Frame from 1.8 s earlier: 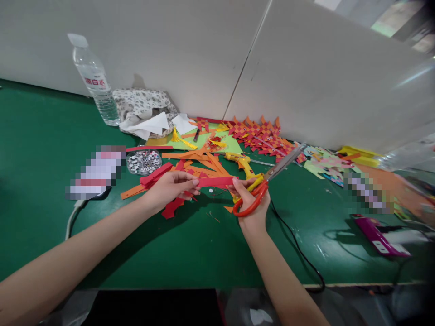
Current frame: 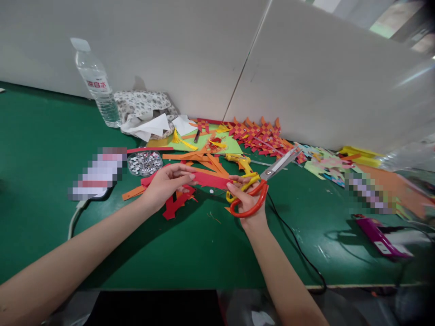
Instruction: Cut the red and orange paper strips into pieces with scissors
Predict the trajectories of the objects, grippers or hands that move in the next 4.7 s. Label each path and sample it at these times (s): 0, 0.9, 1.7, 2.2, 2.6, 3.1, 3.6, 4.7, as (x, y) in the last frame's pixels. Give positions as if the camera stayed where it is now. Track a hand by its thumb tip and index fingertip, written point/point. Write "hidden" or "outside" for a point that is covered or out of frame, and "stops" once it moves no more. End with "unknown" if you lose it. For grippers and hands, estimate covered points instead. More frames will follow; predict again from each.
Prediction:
scissors with red and yellow handles: (262, 179) (264, 179) (265, 180) (267, 179) (270, 181) (253, 181) (243, 180) (212, 189)
red paper strip: (211, 181) (212, 181) (213, 181) (214, 181) (217, 189) (222, 184) (217, 192) (180, 156)
left hand: (197, 176)/(195, 173) (197, 176)/(195, 173) (197, 175)/(194, 172) (198, 177)/(194, 175) (201, 198)/(202, 191) (206, 196)/(204, 192) (208, 206)/(206, 206) (194, 175)/(189, 175)
right hand: (230, 184)/(245, 182) (231, 184)/(246, 182) (232, 182)/(245, 181) (233, 181)/(246, 180) (238, 179)/(249, 180) (219, 188)/(235, 186) (215, 193)/(230, 189) (201, 200)/(217, 188)

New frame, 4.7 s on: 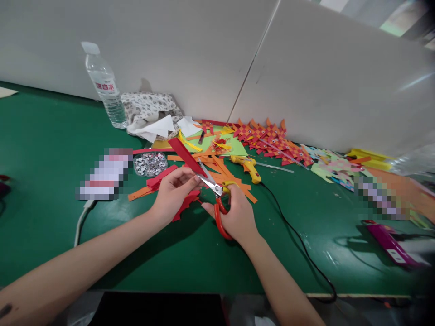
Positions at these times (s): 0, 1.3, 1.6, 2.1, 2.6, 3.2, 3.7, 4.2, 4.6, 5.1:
red paper strip: (187, 158) (186, 159) (191, 155) (192, 157) (193, 160) (195, 161) (198, 165) (195, 168) (196, 172) (200, 177)
left hand: (201, 178)/(195, 177) (202, 178)/(198, 180) (203, 178)/(199, 178) (204, 179)/(200, 179) (206, 180)/(201, 181) (208, 183)/(203, 183) (210, 186)/(206, 186) (197, 169)/(192, 169) (199, 172)/(193, 175) (201, 176)/(197, 178)
right hand: (207, 202)/(222, 191) (206, 205)/(221, 198) (206, 205)/(223, 203) stops

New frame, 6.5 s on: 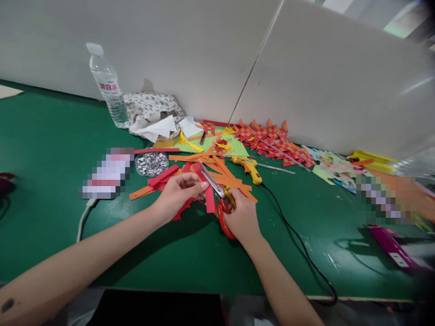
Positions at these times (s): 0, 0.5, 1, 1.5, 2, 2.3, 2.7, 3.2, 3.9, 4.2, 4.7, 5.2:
scissors with red and yellow handles: (220, 193) (220, 193) (224, 190) (232, 190) (231, 190) (231, 189) (236, 188) (228, 186) (232, 184) (245, 182) (254, 182) (230, 190)
red paper strip: hidden hidden hidden hidden hidden hidden (211, 185) (211, 185) (210, 181) (209, 173) (217, 183) (207, 199)
left hand: (211, 186)/(202, 188) (212, 189)/(204, 191) (213, 190)/(205, 190) (212, 188)/(205, 188) (201, 173)/(198, 177) (201, 173)/(197, 176) (197, 166)/(192, 170) (193, 180)/(192, 177) (194, 179)/(193, 181) (189, 163)/(192, 162) (190, 163)/(193, 162) (198, 179)/(203, 179)
right hand: (224, 204)/(226, 204) (222, 203)/(226, 205) (219, 201)/(229, 204) (210, 206)/(224, 199) (211, 206)/(225, 198) (211, 206)/(225, 198) (215, 201)/(227, 196) (227, 194)/(231, 189) (227, 191)/(233, 190) (232, 184)/(238, 188) (237, 180)/(241, 185) (214, 214)/(223, 202)

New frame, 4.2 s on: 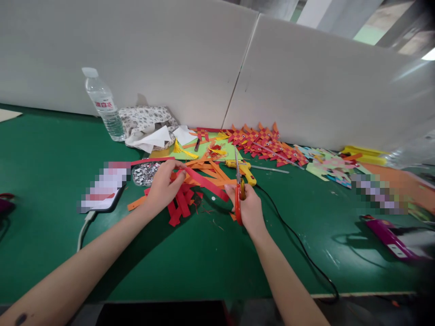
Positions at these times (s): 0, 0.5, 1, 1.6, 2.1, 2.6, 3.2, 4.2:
scissors with red and yellow handles: (239, 185) (246, 184) (224, 194) (219, 199) (241, 188) (236, 188) (238, 189) (234, 190)
red paper strip: (200, 179) (206, 188) (199, 204) (201, 199) (217, 194) (219, 200) (217, 205) (213, 192)
left hand: (184, 171)/(186, 169) (184, 170)/(187, 169) (193, 186)/(198, 185) (194, 182)/(194, 180) (208, 210)/(207, 206) (214, 204)/(214, 208) (220, 218)/(217, 219) (213, 204)/(210, 206)
right hand: (227, 188)/(233, 191) (230, 184)/(235, 188) (209, 219)/(218, 207) (206, 226)/(215, 210) (218, 199)/(230, 195) (213, 201)/(228, 195) (213, 202)/(229, 196) (215, 205)/(226, 198)

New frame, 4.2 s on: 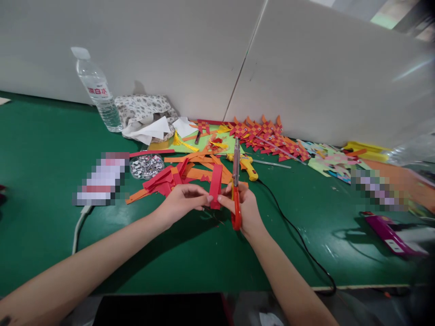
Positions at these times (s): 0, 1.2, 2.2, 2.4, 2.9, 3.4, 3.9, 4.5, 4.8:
scissors with red and yellow handles: (236, 184) (239, 184) (238, 184) (238, 184) (238, 185) (239, 184) (239, 184) (240, 184) (251, 180)
red paper strip: (215, 186) (222, 189) (224, 187) (224, 187) (224, 186) (225, 186) (225, 186) (224, 189) (226, 196)
left hand: (214, 198)/(211, 201) (216, 212)/(204, 201) (214, 212)/(204, 200) (215, 211)/(204, 199) (216, 204)/(203, 199) (214, 210)/(204, 199) (214, 211)/(203, 199) (215, 207)/(201, 200) (215, 215)/(202, 207)
right hand: (216, 199)/(227, 192) (217, 197)/(231, 191) (215, 200)/(230, 193) (215, 200)/(231, 192) (215, 199)/(230, 192) (215, 199)/(230, 192) (215, 199)/(231, 192) (215, 198)/(231, 192) (225, 190)/(239, 188)

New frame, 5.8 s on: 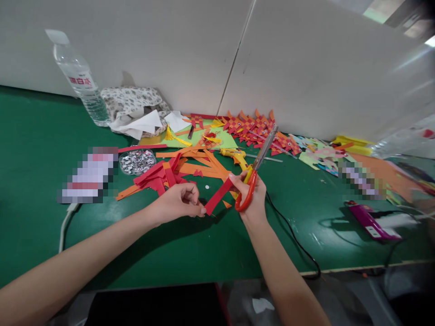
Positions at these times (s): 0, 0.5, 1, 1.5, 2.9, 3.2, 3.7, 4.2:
scissors with red and yellow handles: (254, 170) (238, 172) (229, 177) (221, 182) (209, 187) stops
red paper strip: (219, 196) (209, 178) (209, 179) (192, 167) (175, 153) stops
left hand: (207, 211)/(194, 203) (205, 194)/(189, 190) (203, 196)/(191, 191) (198, 182)/(183, 179) (192, 174)/(174, 176) (191, 174)/(174, 175) (192, 174)/(182, 168) (178, 159)/(175, 163)
right hand: (231, 175)/(242, 176) (218, 178)/(229, 179) (207, 195)/(220, 186) (207, 190)/(214, 187) (199, 201)/(212, 194) (198, 200)/(216, 199) stops

